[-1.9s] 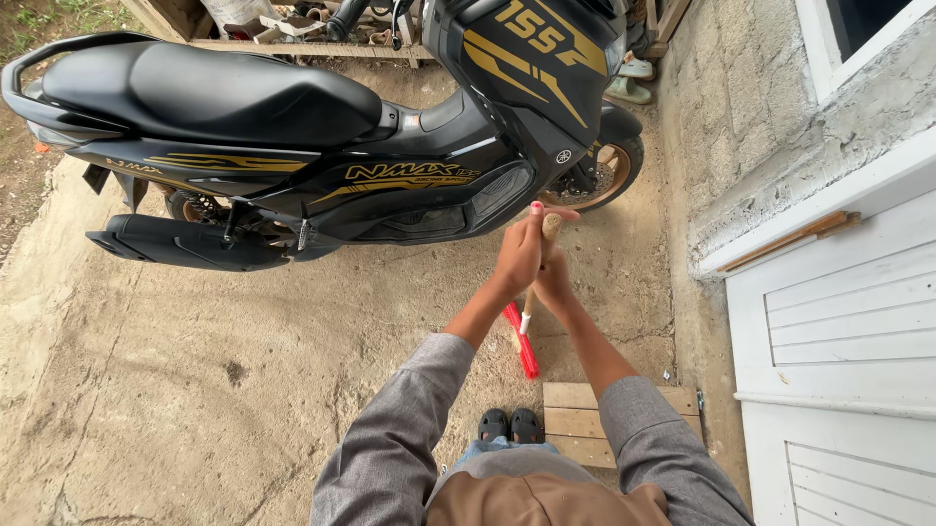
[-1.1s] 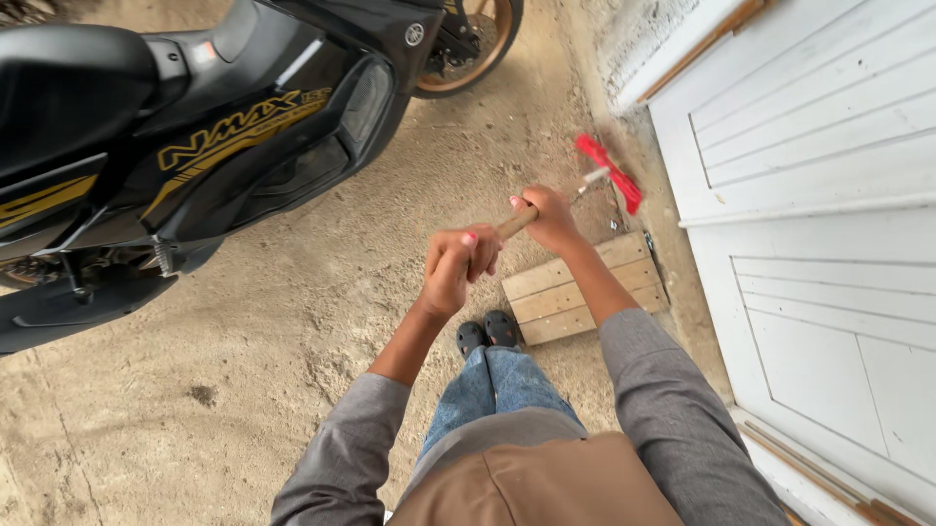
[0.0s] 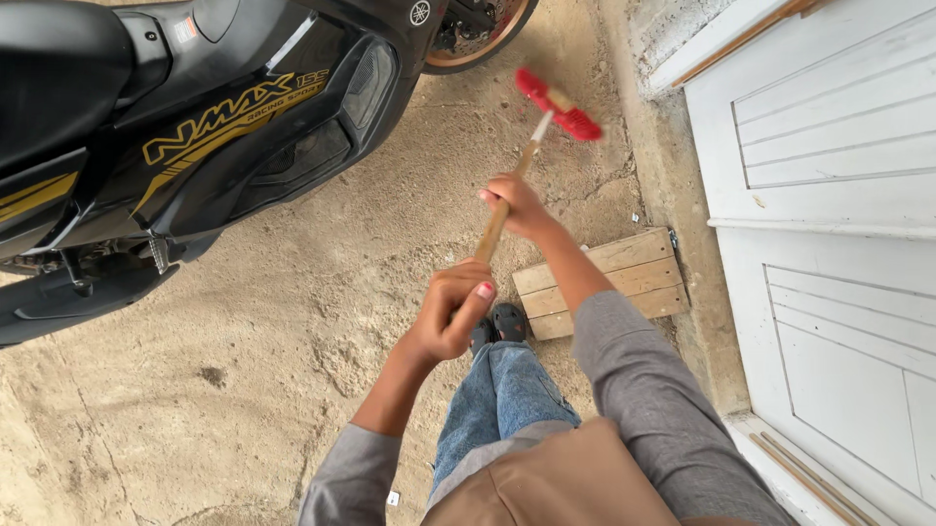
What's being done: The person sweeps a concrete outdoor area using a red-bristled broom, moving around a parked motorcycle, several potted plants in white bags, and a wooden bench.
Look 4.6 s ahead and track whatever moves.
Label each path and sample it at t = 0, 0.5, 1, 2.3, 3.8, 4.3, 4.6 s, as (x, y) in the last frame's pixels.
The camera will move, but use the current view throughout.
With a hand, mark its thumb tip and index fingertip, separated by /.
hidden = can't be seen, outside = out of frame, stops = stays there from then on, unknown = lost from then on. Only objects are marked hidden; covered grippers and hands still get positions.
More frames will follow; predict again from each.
red broom with wooden handle: (512, 187) (430, 246) (537, 252) (569, 312) outside (710, 449) (736, 474)
left hand: (486, 288)/(469, 315) (455, 349)/(427, 379) (479, 305)/(459, 345) (615, 465)/(571, 478) outside outside outside
right hand: (478, 192)/(496, 203) (406, 233)/(434, 247) (500, 244)/(514, 257) (527, 286)/(538, 302) (613, 395)/(620, 422) (632, 327)/(637, 347) (671, 355)/(670, 381)

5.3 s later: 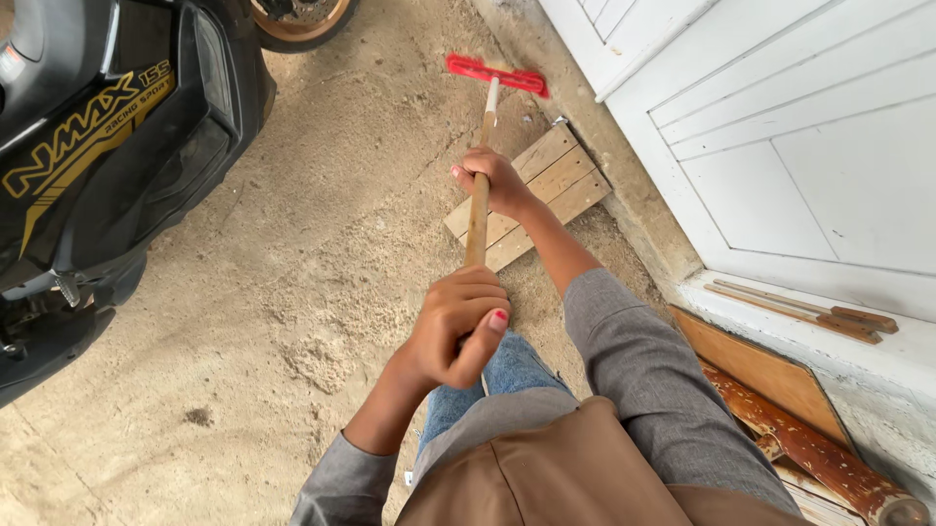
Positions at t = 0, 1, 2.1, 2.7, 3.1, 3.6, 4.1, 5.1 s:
red broom with wooden handle: (481, 175) (370, 253) (214, 443) (145, 378) (149, 255) outside (14, 365) (47, 460)
left hand: (494, 316)/(480, 330) (320, 361)/(325, 394) outside outside (43, 335)/(75, 364) outside outside (5, 462)/(56, 475)
right hand: (454, 172)/(479, 180) (372, 245)/(398, 245) (258, 400)/(282, 396) (202, 334)/(232, 329) (205, 249)/(229, 246) (79, 342)/(105, 328) (105, 341)/(127, 333) (116, 429)/(124, 411)

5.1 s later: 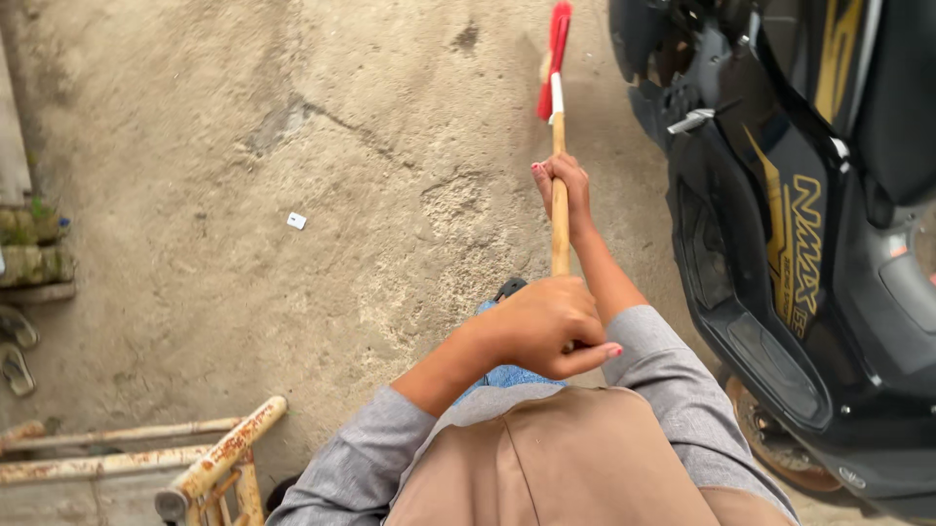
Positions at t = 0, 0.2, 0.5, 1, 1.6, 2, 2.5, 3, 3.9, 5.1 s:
red broom with wooden handle: (560, 187) (453, 222) (272, 426) outside (261, 520) outside (183, 495) outside outside outside
left hand: (613, 353)/(569, 356) (430, 369)/(404, 388) outside outside outside outside outside outside outside outside
right hand: (535, 167)/(547, 182) (444, 193)/(469, 204) (292, 390)/(322, 377) outside (310, 473)/(327, 450) outside (244, 457)/(264, 432) (105, 523)/(135, 496) outside outside

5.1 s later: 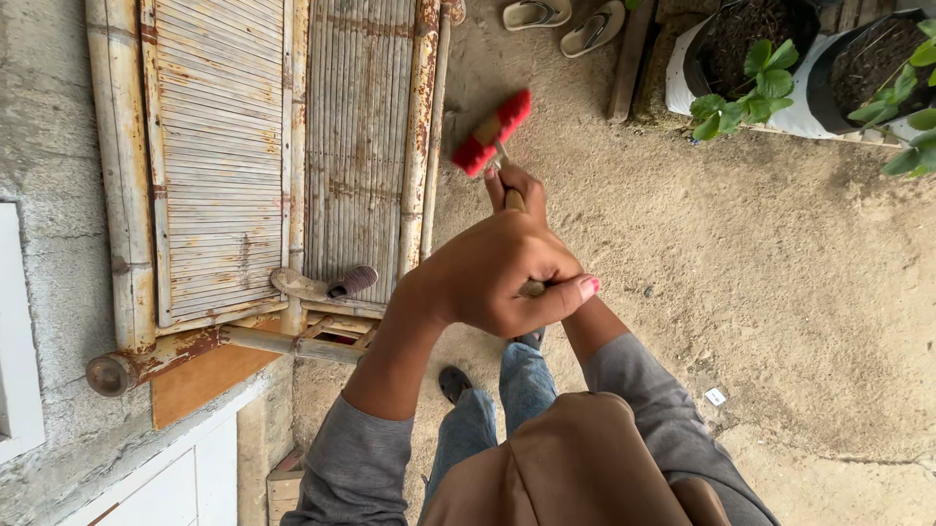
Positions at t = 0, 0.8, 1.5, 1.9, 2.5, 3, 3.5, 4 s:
red broom with wooden handle: (513, 194) (522, 238) (533, 414) (484, 404) (537, 453) (621, 329) (698, 280) (712, 193)
left hand: (583, 293)/(538, 308) (632, 385)/(612, 387) outside outside outside (601, 412)/(587, 409) (757, 367)/(719, 366) (807, 237)/(755, 224)
right hand: (480, 169)/(485, 187) (517, 216)/(511, 232) (514, 326)/(518, 339) (467, 325)/(473, 331) (527, 366)/(535, 372) (588, 278)/(595, 297) (636, 225)/(627, 246) (641, 168)/(640, 196)

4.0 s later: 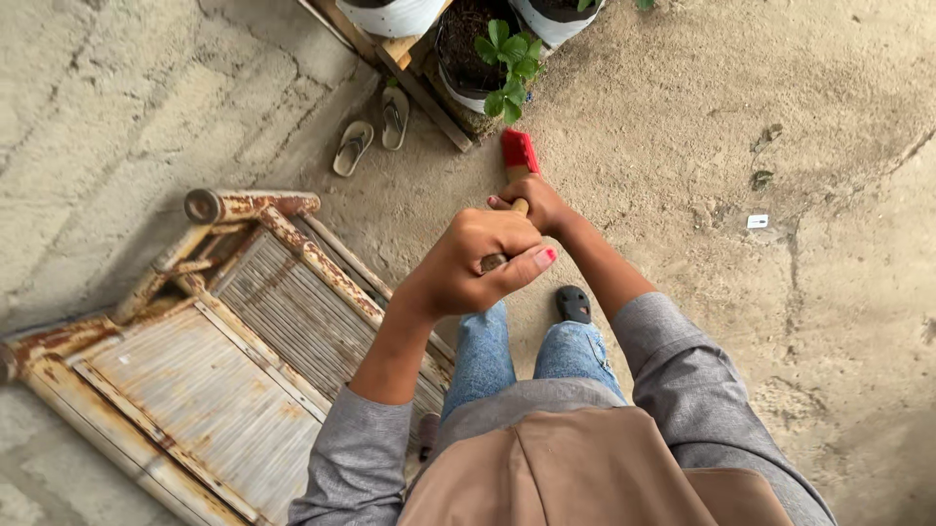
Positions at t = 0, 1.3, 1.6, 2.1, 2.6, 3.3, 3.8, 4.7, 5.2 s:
red broom with wooden handle: (521, 206) (556, 128) (597, 87) outside outside outside outside (700, 270) (887, 242)
left hand: (546, 254)/(520, 267) (582, 155)/(553, 169) (668, 51)/(620, 83) outside outside outside (816, 16)/outside (885, 237)/(810, 230) (858, 323)/(851, 287)
right hand: (486, 204)/(508, 213) (521, 124)/(541, 153) (537, 103)/(556, 135) (622, 23)/(641, 54) (629, 4)/(645, 33) (652, 4)/(666, 40) (694, 12)/(694, 43) (655, 243)/(621, 258) (833, 184)/(803, 206)

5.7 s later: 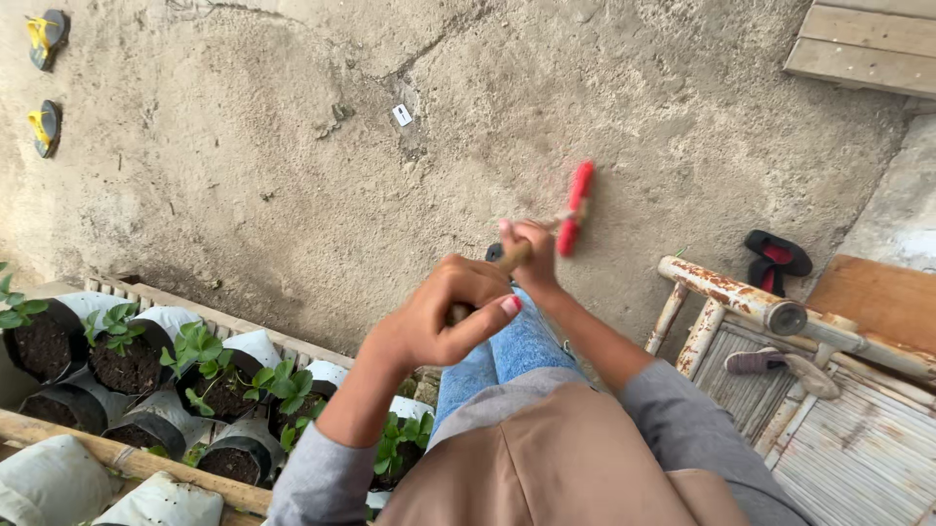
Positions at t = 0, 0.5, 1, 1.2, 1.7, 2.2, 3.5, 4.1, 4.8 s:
red broom with wooden handle: (522, 250) (468, 106) (546, 109) (508, 44) (558, 19) outside outside outside outside
left hand: (522, 313)/(497, 327) (554, 260)/(508, 267) (584, 128)/(537, 158) (617, 147)/(572, 159) outside outside outside outside outside
right hand: (500, 222)/(517, 247) (423, 128)/(447, 138) (507, 113)/(526, 145) (462, 53)/(488, 75) (528, 44)/(542, 85) outside outside outside outside

